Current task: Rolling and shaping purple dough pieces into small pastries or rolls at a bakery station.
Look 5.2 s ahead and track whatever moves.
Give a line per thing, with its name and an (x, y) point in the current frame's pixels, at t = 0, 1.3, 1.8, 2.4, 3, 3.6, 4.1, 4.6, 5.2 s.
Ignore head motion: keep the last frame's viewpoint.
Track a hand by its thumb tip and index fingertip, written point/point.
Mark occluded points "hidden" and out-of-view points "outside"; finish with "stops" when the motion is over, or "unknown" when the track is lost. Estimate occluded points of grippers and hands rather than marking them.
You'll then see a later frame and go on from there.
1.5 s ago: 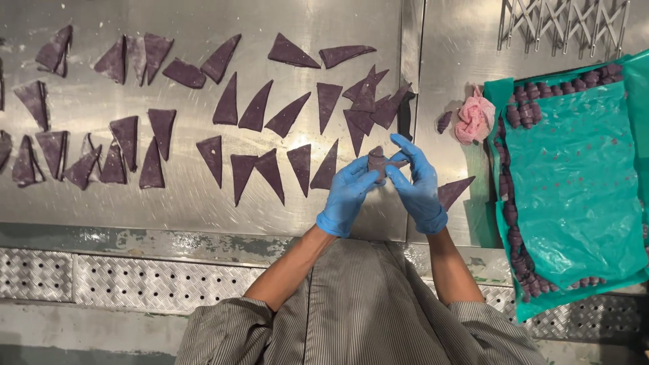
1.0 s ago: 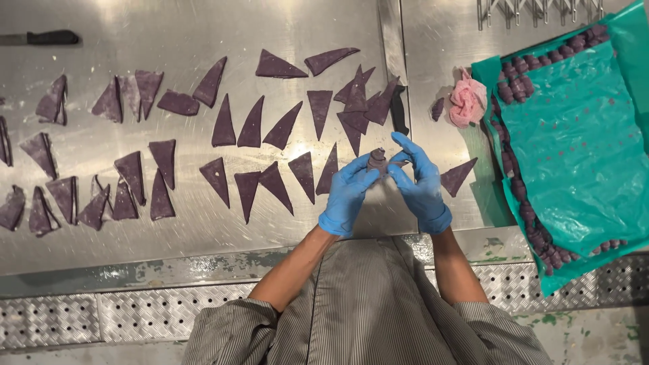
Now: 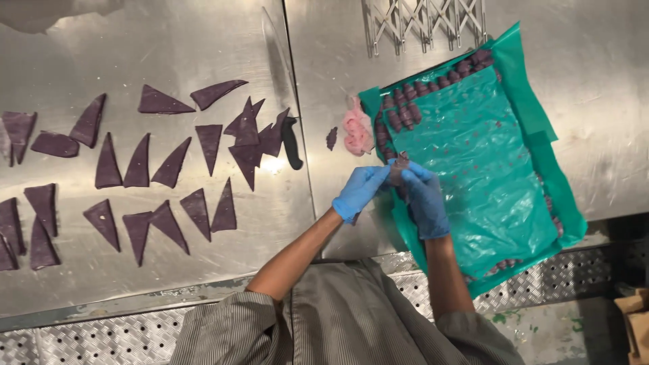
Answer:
rolled purple pastry: (399, 169) (386, 128) stops
purple dough triangle: (197, 211) (197, 211) (197, 211) (198, 227) (220, 230) (242, 225) (280, 227) (312, 228) (292, 223)
purple dough triangle: (328, 222) (328, 222) (328, 222) (328, 222) (328, 222) (328, 222) (328, 222) (309, 221) hidden
overlapping purple dough triangles: (244, 122) (244, 122) (244, 122) (244, 122) (244, 122) (244, 122) (244, 122) (195, 139) (196, 163)
left hand: (383, 168)/(392, 177) (220, 220)/(223, 220) (203, 215)/(194, 197) (202, 228)/(197, 229) (199, 231)/(198, 222) (244, 229)/(245, 213) (251, 256)/(258, 238) (207, 157)/(180, 141) (207, 173)/(204, 160)
right hand: (405, 172)/(394, 164) (451, 98)/(447, 102) (273, 203)/(270, 193) (209, 241)/(211, 230) (229, 229)/(225, 222) (260, 237)/(258, 237) (284, 232)/(275, 226) (318, 216)/(335, 219) (298, 217)/(291, 209)

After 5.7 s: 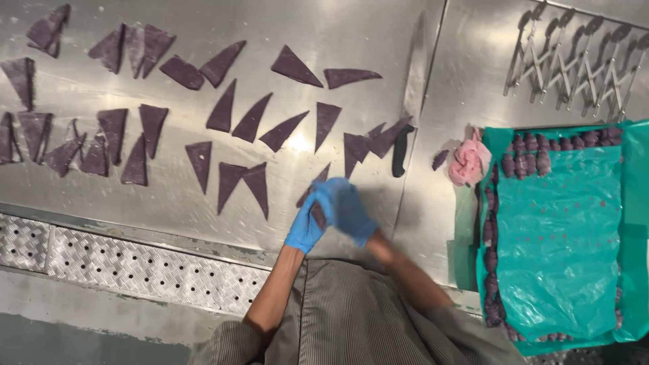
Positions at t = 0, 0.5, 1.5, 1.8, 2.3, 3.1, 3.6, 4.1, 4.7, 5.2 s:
lump of purple dough scraps: (319, 215) (301, 229) (295, 203) (274, 223) (275, 229) (301, 216) (302, 221) (304, 227) (252, 242) (228, 241)
purple dough triangle: (326, 121) (348, 114) hidden hidden hidden hidden hidden hidden hidden hidden
purple dough triangle: (294, 67) (294, 67) (294, 67) (311, 50) (311, 86) hidden hidden hidden hidden hidden
cluster of purple dough triangles: (372, 144) (372, 144) (372, 144) (372, 144) (372, 144) (351, 144) (340, 168) hidden hidden hidden
purple dough triangle: (315, 185) (315, 185) (315, 185) (315, 185) (315, 185) (315, 185) (251, 210) hidden hidden hidden
purple dough triangle: (222, 111) (222, 111) (222, 111) (222, 111) (222, 111) (222, 111) (222, 111) (222, 111) (222, 111) (313, 123)
left hand: (311, 198)/(324, 195) (298, 233)/(308, 211) (279, 194)/(297, 188) (268, 212)/(272, 197) (267, 208)/(275, 208) (309, 224)/(303, 201) (327, 206)/(319, 199) (298, 210)/(306, 205) (245, 218)/(255, 215) (214, 218)/(220, 221)
right hand: (328, 188)/(324, 176) (355, 112)/(359, 108) (312, 142)/(310, 125) (327, 76)/(341, 52) (329, 100)/(330, 90) (346, 158)/(367, 128) (374, 166)/(372, 145) (312, 207)/(306, 199) (243, 227)/(241, 200) (313, 133)/(332, 129)

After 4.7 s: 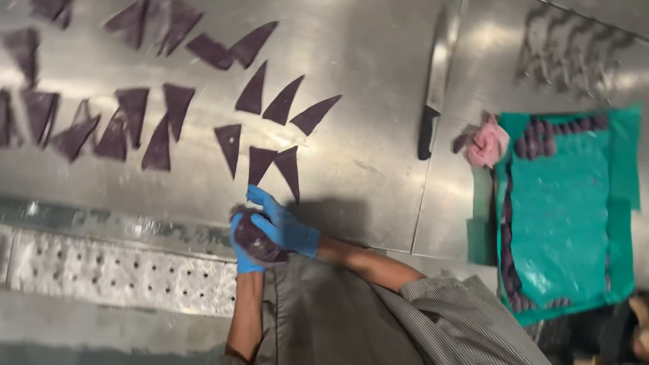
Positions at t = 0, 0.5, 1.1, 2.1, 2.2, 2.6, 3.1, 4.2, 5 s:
lump of purple dough scraps: (258, 238) (232, 238) (238, 225) (229, 233) (230, 235) (244, 238) (251, 235) (326, 200) (395, 195)
purple dough triangle: (253, 91) (327, 120) hidden hidden hidden hidden hidden hidden hidden
purple dough triangle: (253, 44) (253, 44) (253, 44) (367, 124) (386, 129) (352, 130) (336, 129) hidden hidden
purple dough triangle: (282, 103) (282, 103) (282, 103) (282, 103) (282, 103) (282, 103) (342, 130) hidden hidden
left hand: (247, 216)/(257, 212) (217, 214)/(224, 218) (248, 210)/(248, 209) (250, 218)/(239, 220) (251, 218)/(241, 215) (253, 221)/(251, 211) (244, 213)/(251, 205) (326, 196)/(319, 183) (385, 182)/(376, 170)
right hand: (253, 221)/(251, 195) (318, 131)/(336, 127) (253, 217)/(239, 193) (374, 118)/(376, 108) (387, 124)/(391, 113) (353, 144)/(367, 134) (334, 144)/(345, 135) (329, 205)/(344, 185) (387, 191)/(392, 188)

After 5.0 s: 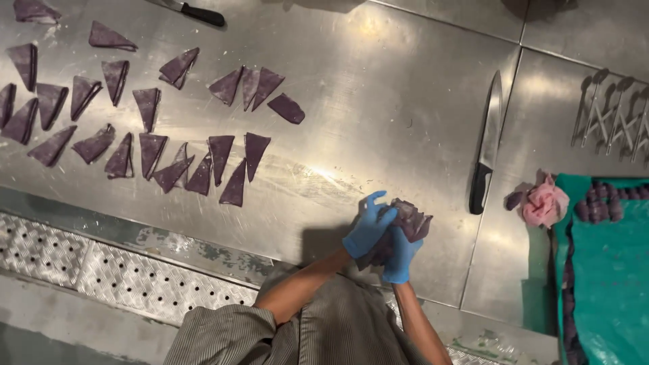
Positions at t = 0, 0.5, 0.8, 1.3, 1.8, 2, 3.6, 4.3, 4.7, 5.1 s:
lump of purple dough scraps: (402, 227) (344, 202) (323, 187) (288, 212) (205, 194) (147, 193) (34, 38) (8, 4) (38, 18) hidden
purple dough triangle: (267, 85) (267, 85) (267, 85) (267, 85) (267, 85) (267, 85) (267, 85) (298, 118) (326, 128) (362, 249)
left hand: (393, 213)/(386, 200) (329, 195)/(349, 189) (305, 184)/(319, 179) (289, 195)/(293, 186) (196, 187)/(207, 172) (133, 187)/(151, 171) (170, 129)/(183, 125) (91, 45)/(56, 10) (296, 188)/(308, 176) (352, 245)/(358, 236)
right hand: (397, 224)/(403, 221) (344, 199)/(366, 175) (304, 203)/(356, 159) (304, 175)/(299, 175) (212, 170)/(210, 168) (141, 157)/(140, 160) (174, 154)/(181, 140) (316, 127)/(321, 121) (331, 167)/(335, 158) (373, 265)/(367, 258)

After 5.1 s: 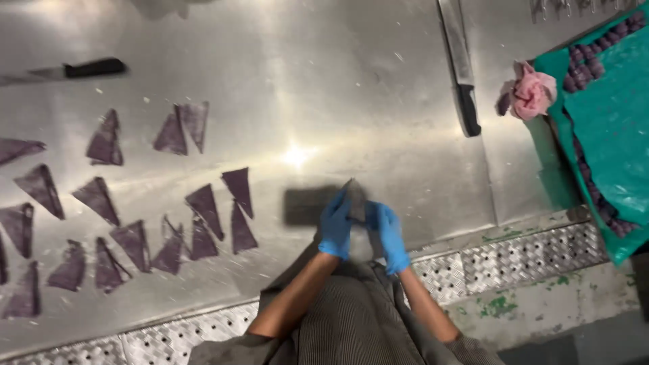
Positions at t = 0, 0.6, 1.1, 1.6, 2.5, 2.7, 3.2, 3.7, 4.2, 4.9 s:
purple dough triangle: (354, 201) (359, 200) (357, 192) (357, 171) (357, 177) (357, 181) stops
left hand: (346, 198)/(347, 186) (354, 216)/(343, 204) (379, 237)/(363, 206) (382, 236)/(365, 205) (350, 220)/(347, 203) (343, 205)/(343, 199) (340, 205)/(336, 205) (349, 194)/(342, 192) (340, 205)/(340, 201) (349, 198)/(346, 196)
right hand: (373, 206)/(365, 202) (362, 186)/(352, 186) (356, 183)/(348, 183) (352, 133)/(346, 137) (374, 202)/(372, 187) (371, 211)/(367, 197) (368, 204)/(366, 200) (361, 196)/(365, 193) (367, 209)/(364, 200) (357, 203)/(358, 198)

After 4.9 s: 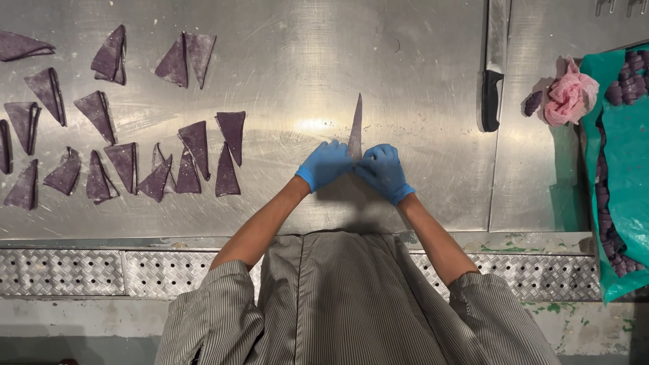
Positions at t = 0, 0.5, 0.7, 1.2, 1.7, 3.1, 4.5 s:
purple dough triangle: (355, 142) (356, 139) (355, 139) (357, 134) (359, 127) (368, 143) (438, 172)
left hand: (350, 163)/(348, 160) (351, 159)/(345, 156) (351, 169)/(353, 161) (352, 161)/(354, 153) (353, 152)/(357, 141) (356, 150)/(367, 133) (430, 177)/(439, 154)
right hand: (357, 169)/(359, 164) (358, 170)/(358, 163) (359, 167)/(359, 158) (356, 163)/(357, 151) (357, 154)/(357, 141) (379, 151)/(379, 109) (453, 178)/(469, 142)

